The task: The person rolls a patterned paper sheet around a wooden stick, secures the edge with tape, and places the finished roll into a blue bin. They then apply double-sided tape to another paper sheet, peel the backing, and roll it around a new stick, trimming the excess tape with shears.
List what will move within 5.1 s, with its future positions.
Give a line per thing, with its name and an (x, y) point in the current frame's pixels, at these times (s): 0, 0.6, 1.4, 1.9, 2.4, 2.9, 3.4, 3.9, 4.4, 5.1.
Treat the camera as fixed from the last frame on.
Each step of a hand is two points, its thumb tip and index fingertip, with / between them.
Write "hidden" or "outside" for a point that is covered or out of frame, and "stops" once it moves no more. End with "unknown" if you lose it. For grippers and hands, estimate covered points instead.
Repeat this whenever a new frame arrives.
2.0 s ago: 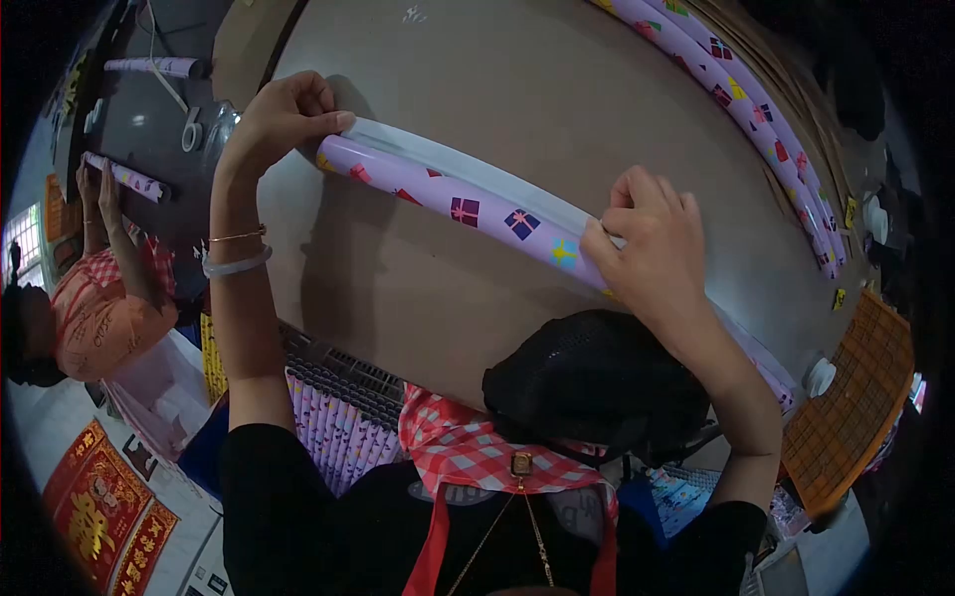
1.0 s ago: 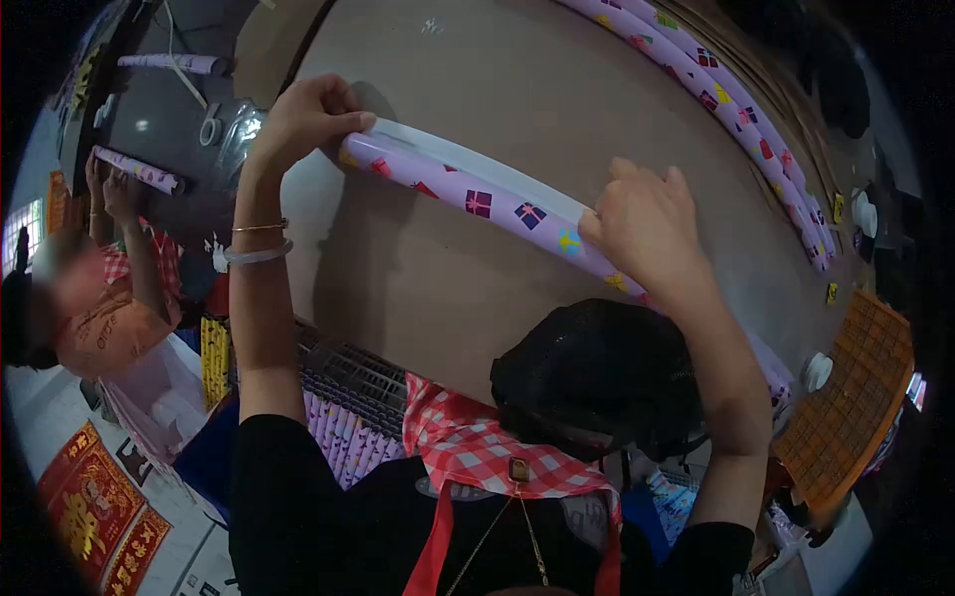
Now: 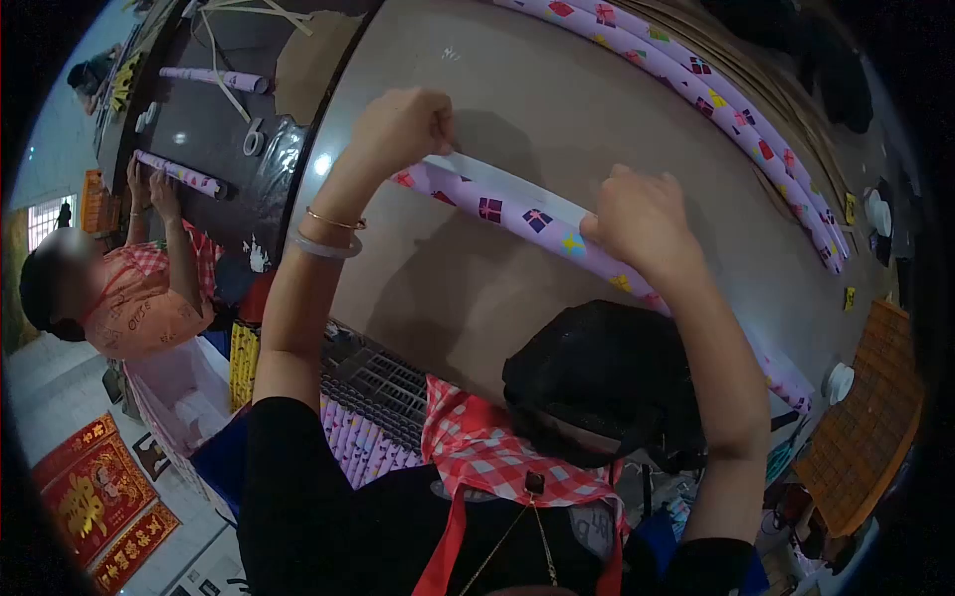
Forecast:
purple gift-patterned paper roll: (571, 243) (568, 243) (580, 244) (584, 251) (586, 252) (606, 264) (622, 271) (621, 273) (615, 272) (614, 268)
small thin roll of white double-sided tape: hidden hidden hidden hidden hidden (749, 328) (744, 323) (738, 321) (736, 317) (734, 313)
left hand: (442, 146)/(439, 132) (406, 142)/(395, 124) (571, 189)/(561, 171) (574, 201)/(565, 182) (574, 208)/(564, 192) (574, 206)/(563, 187) (571, 204)/(563, 189) (571, 206)/(564, 193) (573, 205)/(563, 190) (574, 206)/(639, 209)
right hand: (597, 225)/(610, 214) (596, 228)/(609, 216) (585, 227)/(614, 216) (588, 214)/(627, 226) (672, 253)/(693, 279) (739, 324)/(740, 337) (732, 315)/(737, 333) (727, 309)/(733, 326) unknown

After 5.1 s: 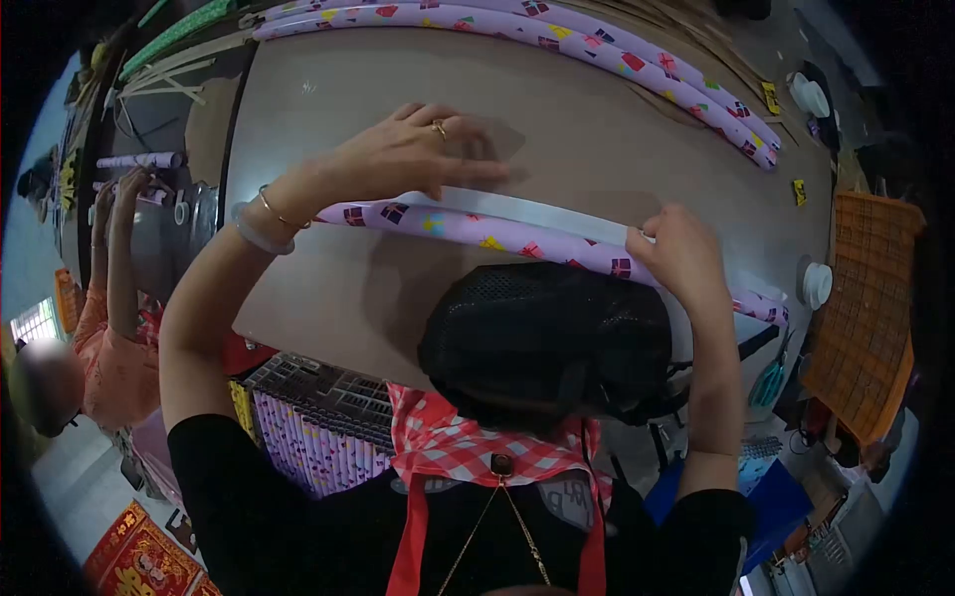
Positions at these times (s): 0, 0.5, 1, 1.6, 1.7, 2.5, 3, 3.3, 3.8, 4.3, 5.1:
purple gift-patterned paper roll: (492, 231) (492, 231) (498, 232) (557, 234) (558, 234) (619, 223) (584, 240) (574, 235) (563, 234) (553, 226) (571, 236)
left hand: (437, 185)/(497, 166) (438, 187)/(499, 203) (426, 177)/(479, 206) (456, 187)/(472, 184) (507, 183)/(513, 177) (604, 199)/(591, 186) (612, 210)/(587, 191) (595, 217)/(582, 194) (599, 207)/(585, 191) (604, 224)/(590, 192) (607, 215)/(587, 182)
right hand: (637, 234)/(652, 242) (636, 236)/(654, 245) (639, 237)/(652, 242) (629, 246)/(645, 241) (624, 241)/(640, 235) (598, 209)/(610, 191) (626, 229)/(640, 220) (628, 231)/(637, 229) (626, 238)/(642, 235) (622, 233)/(642, 236) (621, 229)/(655, 241)

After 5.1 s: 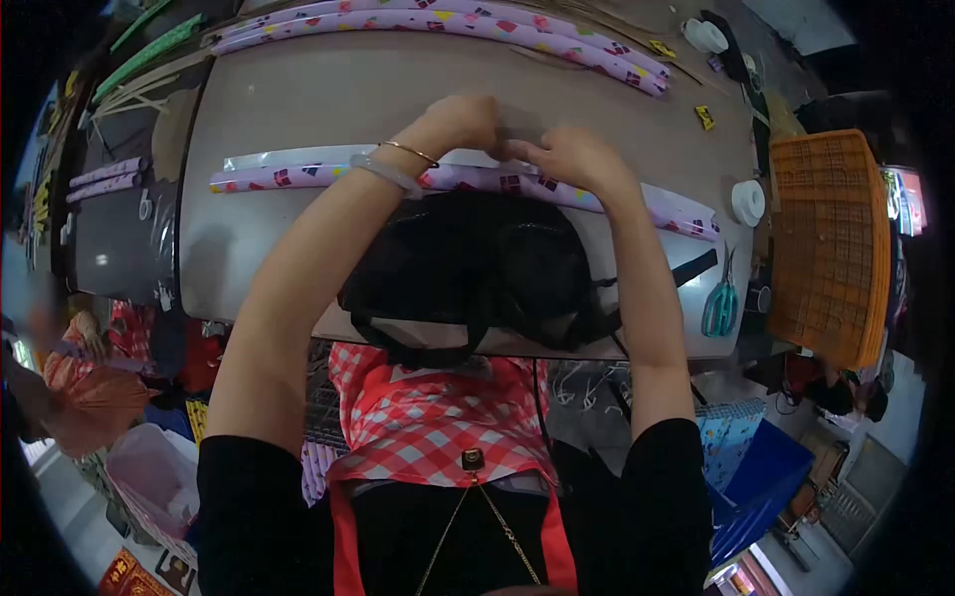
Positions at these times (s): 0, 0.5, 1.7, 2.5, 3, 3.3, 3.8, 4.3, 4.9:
purple gift-patterned paper roll: (470, 176) (470, 179) (476, 184) (475, 185) (475, 186) (508, 193) (489, 183) (573, 208) (572, 210)
small thin roll of white double-sided tape: hidden hidden (683, 201) (679, 196) (680, 196) (675, 195) (678, 193) (704, 205) (732, 221)
left hand: (502, 155)/(480, 130) (503, 161)/(482, 138) (501, 162)/(479, 140) (498, 161)/(480, 140) (499, 158)/(480, 139) (564, 155)/(560, 145) (645, 193)/(641, 180) stops
right hand: (508, 155)/(551, 169) (635, 179)/(650, 200) (666, 199)/(682, 201) (660, 198)/(680, 201) (662, 193)/(681, 200) (660, 197)/(678, 201) (662, 190)/(676, 195) (711, 201)/(725, 226) (716, 212)/(731, 227)

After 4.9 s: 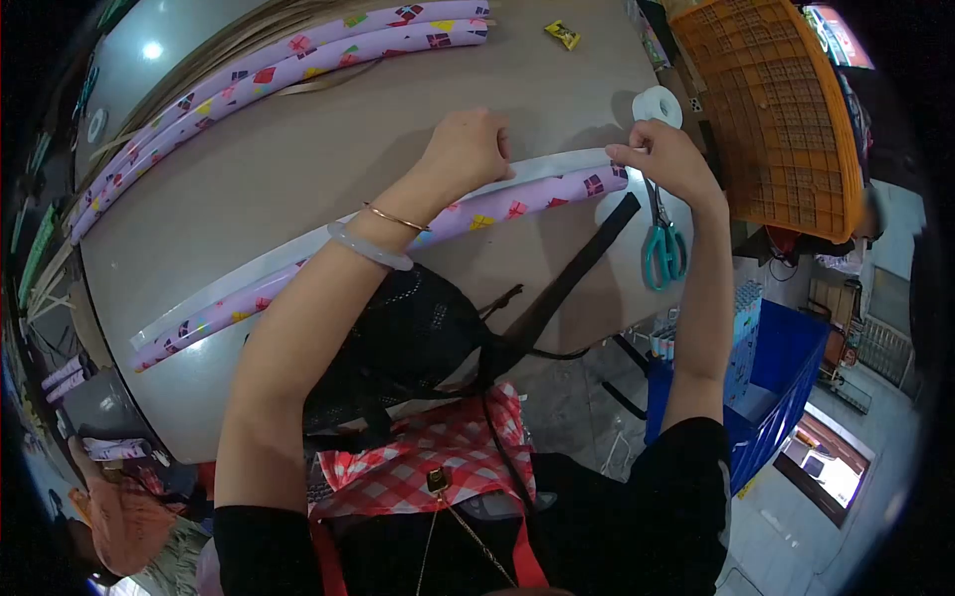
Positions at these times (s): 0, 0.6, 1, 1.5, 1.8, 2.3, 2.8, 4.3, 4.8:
purple gift-patterned paper roll: (430, 232) (433, 232) (432, 230) (411, 230) (407, 228) (423, 223) (430, 220) (431, 226) (437, 224)
teal-handled shears: (662, 244) (662, 244) (662, 244) (662, 244) (662, 244) (662, 244) (666, 244) (676, 182) (667, 193)
left hand: (508, 176)/(500, 161) (507, 176)/(500, 160) (506, 176)/(500, 162) (514, 171)/(557, 164) (530, 165)/(562, 164) (544, 163)/(568, 165) (552, 160)/(580, 163) (558, 169)/(573, 161) (557, 169)/(578, 162)
right hand: (612, 151)/(641, 156) (607, 148)/(633, 150) (606, 147)/(631, 152) (605, 150)/(626, 150) (604, 148)/(627, 151) (677, 204)/(686, 198) (665, 261)/(683, 244) (674, 194)/(683, 187) (661, 209)/(674, 189)

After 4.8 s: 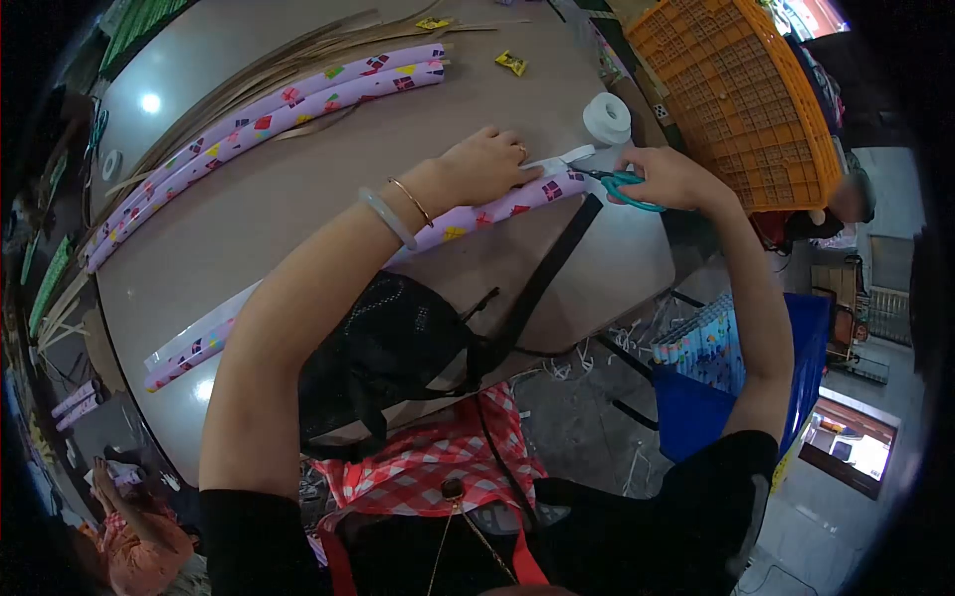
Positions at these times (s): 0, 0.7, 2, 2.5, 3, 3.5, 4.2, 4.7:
purple gift-patterned paper roll: (418, 243) (416, 243) (408, 243) (424, 237) (435, 232) stops
teal-handled shears: (616, 183) (613, 186) (614, 191) (611, 198) (613, 215) stops
left hand: (517, 181)/(537, 173) (516, 178)/(537, 174) (516, 175)/(537, 175) (526, 163)/(535, 164) (553, 171)/(542, 163) stops
right hand: (615, 199)/(628, 181) (620, 194)/(625, 180) (614, 202)/(621, 191) (605, 207)/(618, 191) (611, 228)/(627, 198) (612, 233)/(627, 208) (610, 236)/(625, 209) (618, 234)/(630, 206)

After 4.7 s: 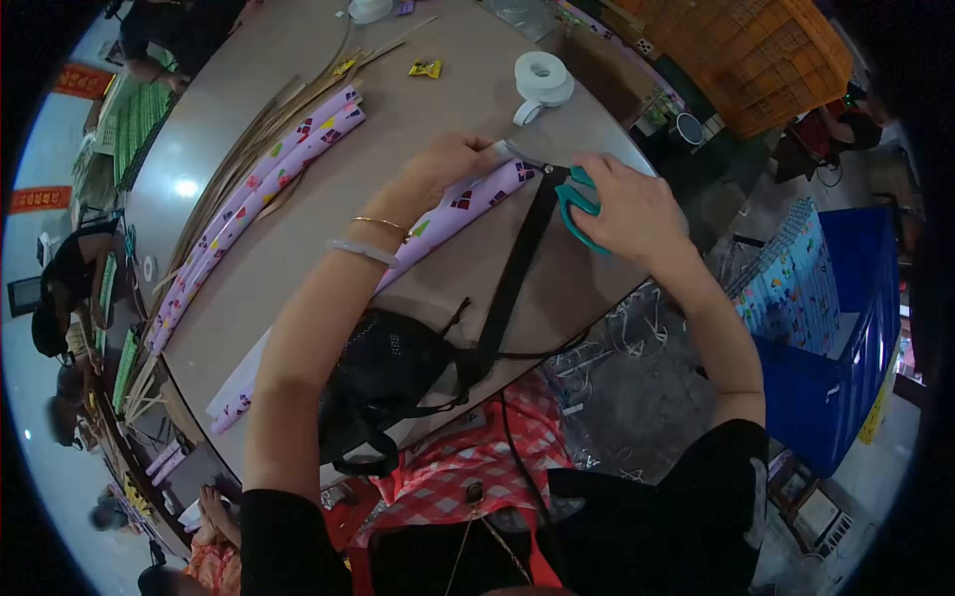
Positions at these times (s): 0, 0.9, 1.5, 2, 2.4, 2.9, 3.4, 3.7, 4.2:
purple gift-patterned paper roll: (400, 261) (400, 260) (403, 259) (402, 259) (404, 259) (391, 267) (340, 301) (324, 315) (301, 331)
teal-handled shears: (569, 189) (559, 192) (556, 193) (560, 194) (599, 192) (708, 322) (608, 209) hidden hidden
left hand: (497, 157)/(498, 156) (498, 158)/(500, 158) (499, 158)/(502, 157) (501, 158)/(504, 158) (497, 157)/(501, 156) (450, 145)/(457, 132) (301, 342)/(302, 328) (249, 377)/(245, 365) (265, 389)/(254, 376)
right hand: (581, 203)/(585, 166) (566, 206)/(577, 176) (556, 209)/(569, 174) (555, 209)/(569, 177) (589, 206)/(613, 178) (699, 310)/(721, 286) (619, 220)/(642, 179) (501, 232)/(492, 209) (403, 268)/(390, 242)

